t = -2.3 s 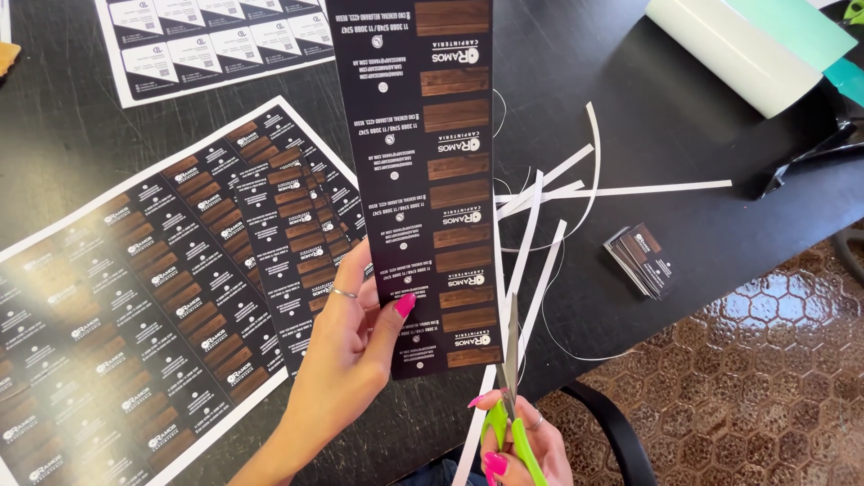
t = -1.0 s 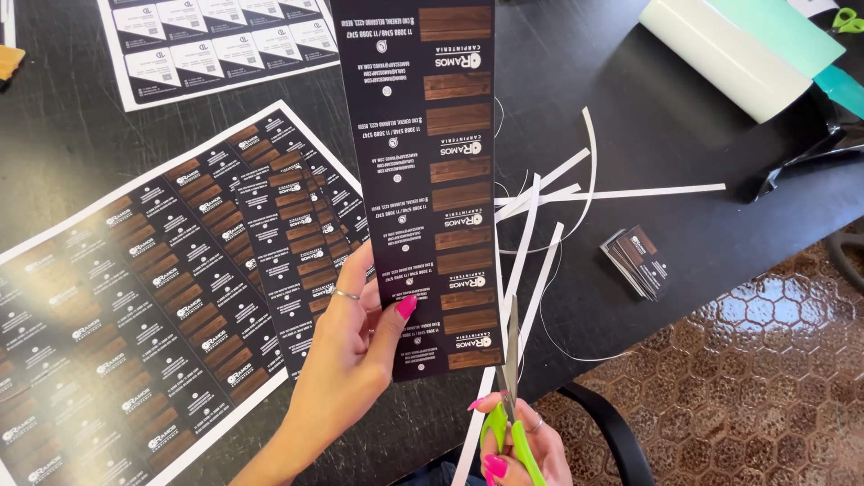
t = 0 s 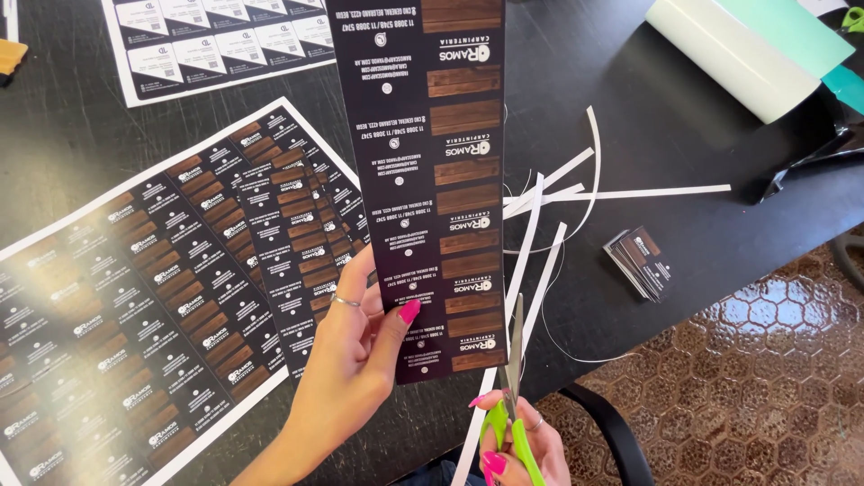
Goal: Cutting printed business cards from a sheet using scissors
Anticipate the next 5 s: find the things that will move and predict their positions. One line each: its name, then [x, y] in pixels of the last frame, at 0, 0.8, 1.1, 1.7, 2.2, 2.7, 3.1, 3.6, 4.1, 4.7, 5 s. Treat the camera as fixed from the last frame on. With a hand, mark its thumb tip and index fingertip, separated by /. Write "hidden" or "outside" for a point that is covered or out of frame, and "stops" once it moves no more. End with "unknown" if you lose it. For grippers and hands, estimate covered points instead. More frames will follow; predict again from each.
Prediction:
strip of dark business cards: [429, 178] [428, 180] [430, 181] [430, 180] [425, 183] [426, 184] [426, 181] [424, 182] [426, 174] [424, 178] [475, 190]
left hand: [412, 309]/[404, 237] [408, 309]/[402, 239] [409, 312]/[401, 239] [410, 311]/[401, 239] [407, 314]/[398, 242] [407, 314]/[397, 242] [406, 311]/[397, 240] [402, 310]/[393, 236] [402, 307]/[394, 235] [402, 310]/[395, 239] [422, 327]/[429, 261]
right hand: [477, 448]/[476, 405] [479, 448]/[475, 408] [477, 448]/[476, 408] [477, 449]/[475, 408] [474, 453]/[472, 412] [474, 456]/[473, 411] [474, 443]/[476, 409] [473, 435]/[476, 420] [474, 431]/[479, 419] [471, 431]/[473, 420] [480, 424]/[496, 396]

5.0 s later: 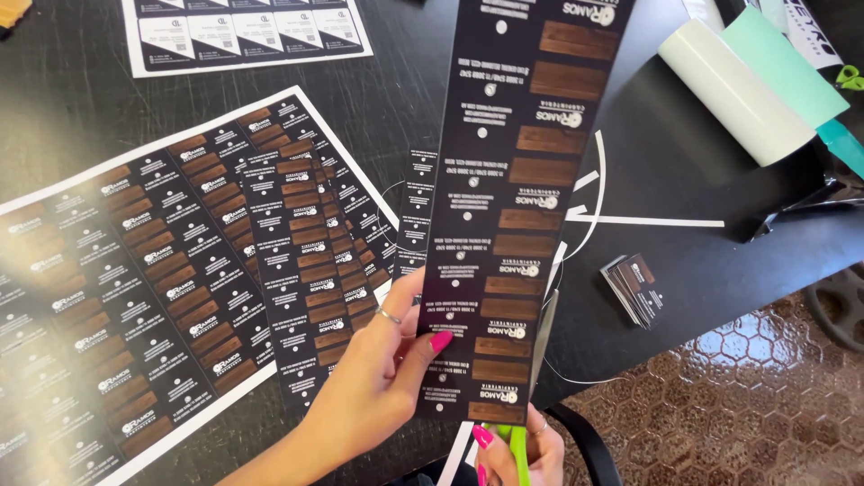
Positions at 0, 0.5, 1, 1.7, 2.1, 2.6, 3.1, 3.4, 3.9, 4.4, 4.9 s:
green-handled scissors: [524, 412] [528, 405] [525, 403] [570, 363] [570, 350] [564, 343] [523, 389] [527, 386] [528, 381] [531, 370] [535, 355]
strip of dark business cards: [510, 203] [512, 201] [509, 202] [551, 243] [547, 242] [544, 246] [487, 318] stops
left hand: [443, 334]/[455, 269] [441, 339]/[457, 273] [440, 339]/[457, 275] [466, 367]/[493, 308] [468, 367]/[493, 306] [468, 370]/[492, 304] [449, 327]/[470, 298] [451, 334]/[476, 300] stops
right hand: [477, 435]/[494, 409] [484, 424]/[492, 389] [488, 427]/[477, 406] [529, 433]/[529, 384] [511, 431]/[503, 375] [494, 408]/[500, 370] [488, 424]/[489, 394] [476, 419]/[494, 383] [477, 427]/[485, 382] [466, 423]/[482, 383] [467, 424]/[482, 384]

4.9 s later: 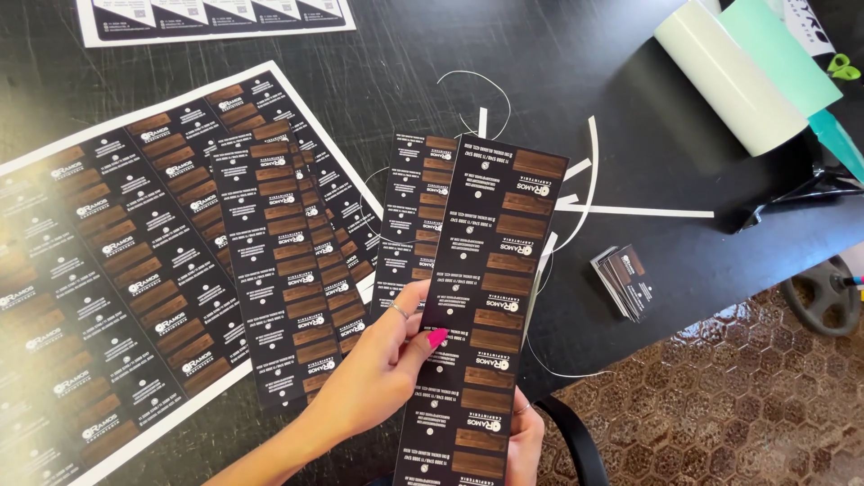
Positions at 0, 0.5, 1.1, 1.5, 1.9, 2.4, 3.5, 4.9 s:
green-handled scissors: [525, 344] [534, 331] [536, 341] [540, 331] [542, 324] [552, 298] [562, 302] [652, 340]
strip of dark business cards: [481, 313] [483, 317] [489, 321] [490, 324] [488, 324] [488, 324] [497, 325] [276, 249]
left hand: [441, 330]/[466, 293] [447, 338]/[472, 303] [451, 346]/[475, 309] [450, 346]/[474, 308] [450, 349]/[473, 308] [454, 348]/[475, 311] [460, 359]/[479, 320] [244, 255]/[243, 203]
right hand: [456, 414]/[471, 374] [474, 383]/[480, 354] [477, 377]/[488, 334] [470, 375]/[482, 335] [468, 374]/[481, 337] [466, 375]/[482, 339] [491, 344]/[502, 317] [604, 344]/[610, 326]

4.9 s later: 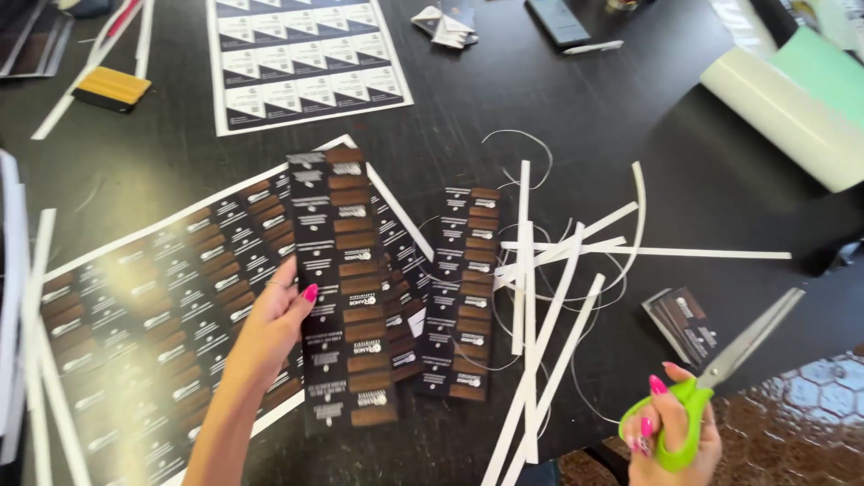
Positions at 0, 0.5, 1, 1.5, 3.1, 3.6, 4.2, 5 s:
green-handled scissors: [702, 382] [536, 373] [529, 318] [577, 333] hidden outside [626, 349] [497, 339]
strip of dark business cards: [460, 290] [460, 290] [463, 288] [513, 315] hidden [717, 357] [495, 310] [330, 372]
pile of white paper offcuts: [556, 283] [556, 283] [556, 283] [556, 283] [560, 299] [561, 215] [552, 210] [552, 210]
left hand: [316, 289]/[318, 248] [426, 305]/[406, 270] [418, 321]/[419, 291] [496, 336]/[499, 371] [588, 425]/[581, 331] [582, 267]/[573, 235] [452, 316]/[456, 286] [417, 425]/[399, 378]
right hand: [650, 384]/[656, 366] [514, 396]/[518, 374] [497, 354]/[521, 324] [539, 369]/[556, 348] unknown

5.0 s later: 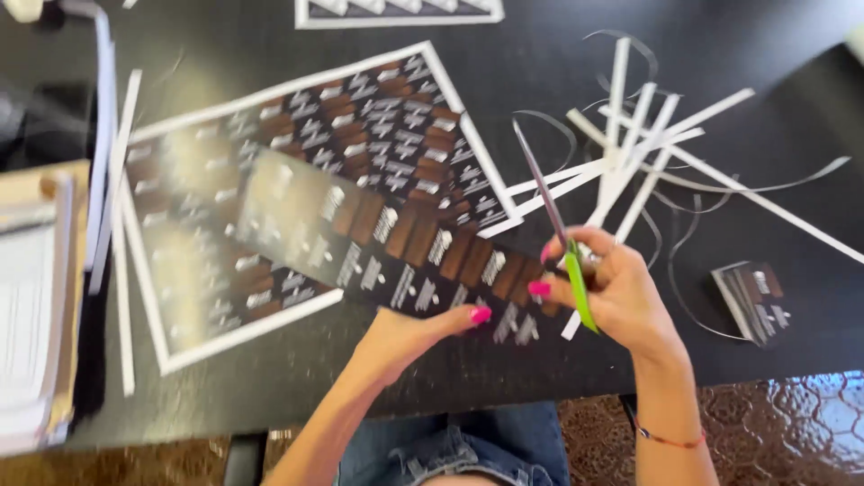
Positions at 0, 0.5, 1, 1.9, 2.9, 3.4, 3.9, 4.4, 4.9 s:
green-handled scissors: [568, 250] [517, 396] [502, 383] [505, 382] [515, 374] [519, 375] [520, 376] [520, 376] [535, 373]
strip of dark business cards: [398, 250] [325, 302] [351, 315] [349, 312] [363, 305] [366, 305] [372, 305] [371, 304] [382, 306]
left hand: [479, 310]/[459, 274] [439, 287]/[438, 279] [467, 316]/[465, 317] [466, 317]/[463, 315] [469, 308]/[465, 301] [474, 313]/[472, 313] [475, 312]/[473, 310] [475, 312]/[473, 300] [498, 321]/[491, 307]
right hand: [538, 288]/[549, 253] [493, 437]/[484, 398] [471, 421]/[473, 381] [473, 419]/[476, 380] [483, 403]/[484, 378] [487, 401]/[489, 388] [488, 401]/[490, 392] [490, 402]/[491, 397] [505, 405]/[506, 396]

